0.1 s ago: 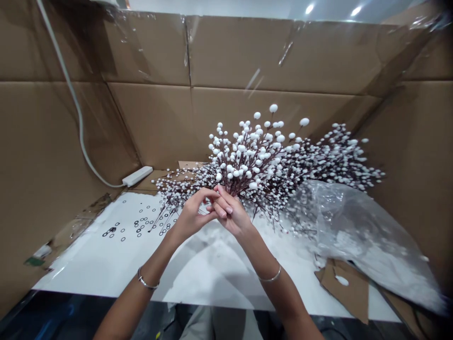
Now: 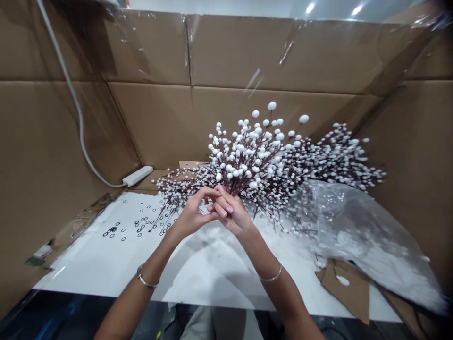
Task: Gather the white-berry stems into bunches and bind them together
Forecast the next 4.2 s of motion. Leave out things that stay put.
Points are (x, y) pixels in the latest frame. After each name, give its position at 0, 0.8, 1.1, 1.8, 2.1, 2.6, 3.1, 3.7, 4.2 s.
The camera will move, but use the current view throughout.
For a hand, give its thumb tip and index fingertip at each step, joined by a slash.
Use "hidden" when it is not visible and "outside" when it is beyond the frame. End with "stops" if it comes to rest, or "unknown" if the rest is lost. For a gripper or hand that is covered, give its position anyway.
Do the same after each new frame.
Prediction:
bunch of white-berry stems: (246, 161) (246, 153) (243, 155) (217, 162) (228, 159) (227, 153) (223, 156) (248, 156) (255, 156)
small black rubber band: hidden hidden (139, 217) (175, 201) (195, 194) (202, 193) (203, 196) (205, 205) (210, 207)
left hand: (223, 214)/(219, 196) (139, 212)/(141, 214) (139, 218)/(141, 219) (179, 199)/(180, 200) (199, 193)/(199, 195) (203, 192)/(204, 195) (200, 196)/(204, 192) (203, 202)/(206, 204) (216, 207)/(219, 205)
right hand: (219, 187)/(216, 190) (214, 186)/(213, 190) (211, 188)/(209, 192) (196, 197)/(196, 203) (201, 193)/(206, 209) (205, 190)/(210, 206) (204, 193)/(209, 207) (217, 185)/(212, 187) (219, 185)/(211, 183)

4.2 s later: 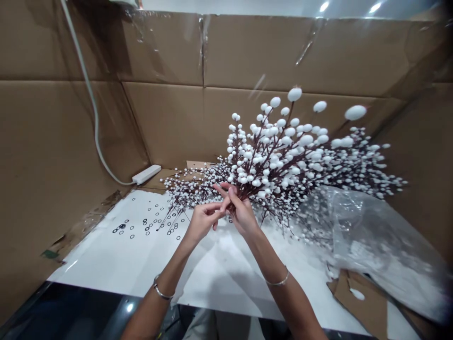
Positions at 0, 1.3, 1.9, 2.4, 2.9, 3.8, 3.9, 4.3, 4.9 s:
bunch of white-berry stems: (270, 160) (272, 158) (275, 155) (285, 151) (294, 156) (279, 165) (277, 165) (272, 164) (255, 175)
small black rubber band: (220, 210) (221, 212) (221, 206) (224, 207) (225, 206) (214, 226) (215, 225) (207, 218) (223, 213)
left hand: (227, 210)/(229, 208) (230, 214)/(229, 210) (228, 206)/(230, 209) (229, 209)/(230, 209) (230, 209)/(232, 205) (216, 223)/(226, 223) (215, 223)/(224, 217) (210, 211)/(218, 215) (229, 216)/(228, 213)
right hand: (231, 188)/(222, 185) (233, 188)/(224, 182) (234, 188)/(222, 184) (237, 188)/(226, 183) (239, 188)/(228, 184) (241, 182)/(235, 180) (240, 183)/(234, 181) (238, 185)/(232, 183) (234, 190)/(227, 186)

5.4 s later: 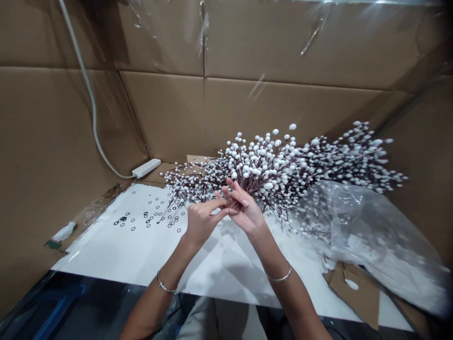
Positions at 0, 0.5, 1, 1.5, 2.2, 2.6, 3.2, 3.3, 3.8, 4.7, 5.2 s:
bunch of white-berry stems: (260, 168) (263, 166) (279, 162) (271, 160) (277, 170) (282, 169) (305, 163) (297, 162) (280, 158) (298, 153) (303, 157)
small black rubber band: (225, 206) (226, 204) (227, 200) (225, 199) (233, 208) (229, 210) (224, 207) (224, 206) (221, 206) (234, 205) (233, 205)
right hand: (234, 184)/(228, 179) (234, 184)/(227, 180) (235, 182)/(228, 179) (232, 183)/(224, 180) (239, 183)/(233, 183) (239, 183)/(232, 187) (236, 186)/(225, 190) (236, 187)/(224, 190) (233, 190)/(220, 199) (238, 183)/(214, 184) (236, 184)/(214, 178)

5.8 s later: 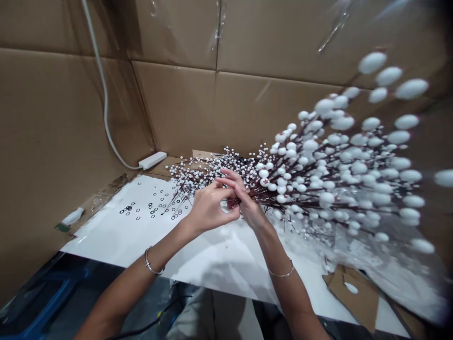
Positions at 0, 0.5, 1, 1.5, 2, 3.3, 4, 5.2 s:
bunch of white-berry stems: (322, 174) (320, 181) (312, 183) (307, 181) (321, 175) (267, 172) (297, 185) (325, 191)
small black rubber band: (236, 202) (234, 199) (232, 200) (237, 197) (237, 189) (232, 199) (234, 191) (246, 201)
left hand: (235, 205)/(234, 204) (231, 202)/(230, 201) (231, 205)/(229, 204) (232, 197)/(238, 198) (232, 189)/(241, 187) (215, 199)/(220, 183) (211, 189)/(222, 181) (237, 214)/(229, 206)
right hand: (237, 184)/(220, 180) (235, 187)/(238, 194) (238, 187)/(243, 198) (242, 191)/(250, 203) (240, 193)/(246, 201) (237, 201)/(230, 207) (246, 183)/(242, 195) (272, 183)/(257, 195)

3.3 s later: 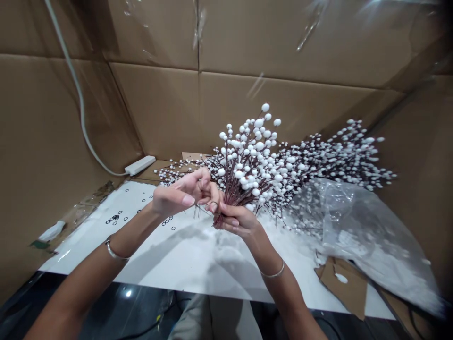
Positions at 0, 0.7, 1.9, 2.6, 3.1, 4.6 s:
bunch of white-berry stems: (249, 172) (279, 183) (305, 188) (294, 194) (301, 192) (320, 203)
small black rubber band: (212, 203) (218, 193) (230, 203) (230, 196) (228, 197) (236, 202)
left hand: (193, 204)/(201, 187) (192, 193)/(206, 183) (221, 217)/(213, 209) (228, 202)/(228, 200) (225, 198)/(225, 198) (231, 210)/(237, 202)
right hand: (220, 204)/(215, 210) (229, 184)/(228, 197) (254, 183)/(242, 195) (248, 179)/(239, 190) (250, 181)/(239, 192) (248, 181)/(246, 192)

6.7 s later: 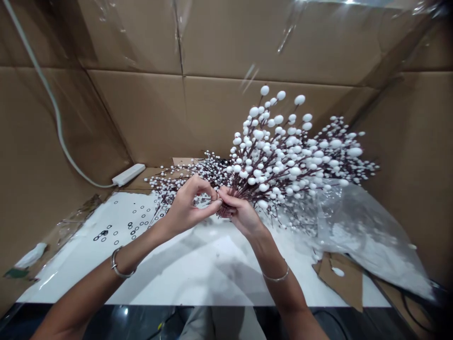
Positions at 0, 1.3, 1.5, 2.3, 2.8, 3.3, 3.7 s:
bunch of white-berry stems: (273, 162) (273, 174) (274, 176) (281, 176) (299, 179) (311, 189) (314, 190)
small black rubber band: (215, 197) (218, 200) (218, 200) (218, 202) (219, 200) (220, 198) (226, 203)
left hand: (216, 202)/(210, 197) (216, 201)/(202, 196) (216, 199)/(202, 196) (218, 200)/(205, 192) (214, 200)/(201, 193) (215, 199)/(199, 193) (220, 212)/(207, 206)
right hand: (219, 192)/(227, 203) (227, 184)/(227, 197) (228, 183)/(227, 196) (227, 182)/(229, 195) (232, 184)/(233, 195) (233, 183)/(234, 194) (240, 182)/(239, 193)

